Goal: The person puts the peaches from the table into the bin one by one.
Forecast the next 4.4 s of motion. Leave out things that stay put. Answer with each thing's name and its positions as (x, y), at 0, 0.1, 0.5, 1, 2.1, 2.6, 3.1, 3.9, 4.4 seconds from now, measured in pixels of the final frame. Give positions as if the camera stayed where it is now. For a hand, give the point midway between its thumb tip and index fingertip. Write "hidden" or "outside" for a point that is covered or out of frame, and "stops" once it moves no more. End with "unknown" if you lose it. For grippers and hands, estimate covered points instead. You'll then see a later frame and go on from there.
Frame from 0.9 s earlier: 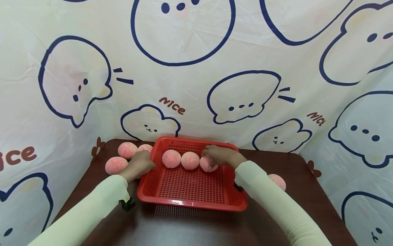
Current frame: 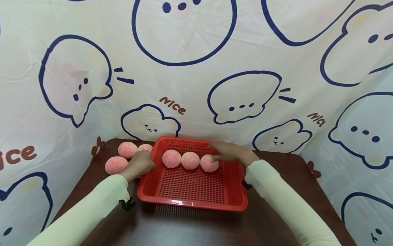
pink peach: (275, 184) (275, 184) (275, 184) (275, 184) (275, 184) (273, 178) (270, 171) (266, 160) (263, 157)
right hand: (204, 156) (206, 154) (232, 152) (260, 169) (266, 184) (265, 177) (262, 172) (256, 160) (255, 156)

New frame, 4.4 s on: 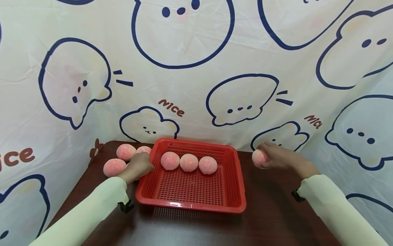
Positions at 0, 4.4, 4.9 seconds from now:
pink peach: (261, 159) (183, 166) (178, 171)
right hand: (253, 158) (174, 166) (170, 169)

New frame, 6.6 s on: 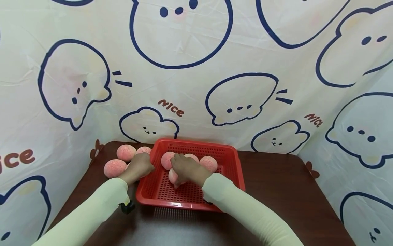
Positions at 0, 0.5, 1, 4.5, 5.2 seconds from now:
pink peach: (144, 152) (144, 152) (144, 152) (147, 146) (143, 141)
left hand: (151, 168) (151, 168) (152, 169) (147, 148) (142, 142)
right hand: (169, 175) (176, 166) (225, 157) (229, 173) (229, 173)

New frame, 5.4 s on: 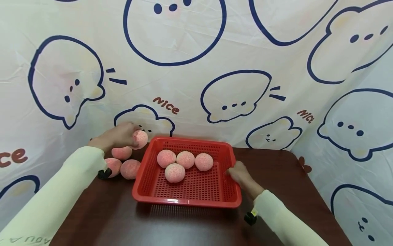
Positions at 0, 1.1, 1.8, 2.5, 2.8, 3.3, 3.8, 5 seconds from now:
pink peach: (139, 139) (155, 139) (167, 140) (178, 142) (184, 146) (190, 151) (195, 157) (195, 169)
left hand: (137, 138) (156, 138) (168, 139) (178, 142) (184, 145) (190, 153) (195, 157) (196, 168)

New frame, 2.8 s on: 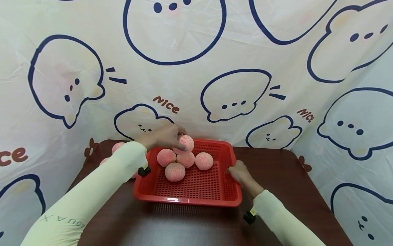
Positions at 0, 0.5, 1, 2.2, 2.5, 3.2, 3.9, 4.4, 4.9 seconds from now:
pink peach: (184, 145) (191, 150) (195, 156) (195, 168) (195, 168) (194, 171) stops
left hand: (184, 144) (190, 152) (195, 157) (196, 167) (196, 168) (195, 171) stops

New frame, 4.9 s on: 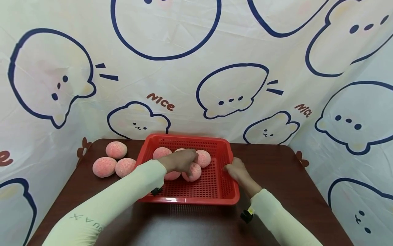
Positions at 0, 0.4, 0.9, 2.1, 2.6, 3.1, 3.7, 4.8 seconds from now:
pink peach: (126, 167) (126, 167) (126, 167) hidden hidden (127, 166) (128, 159) (127, 147)
left hand: (191, 171) (188, 156) (149, 140) unknown

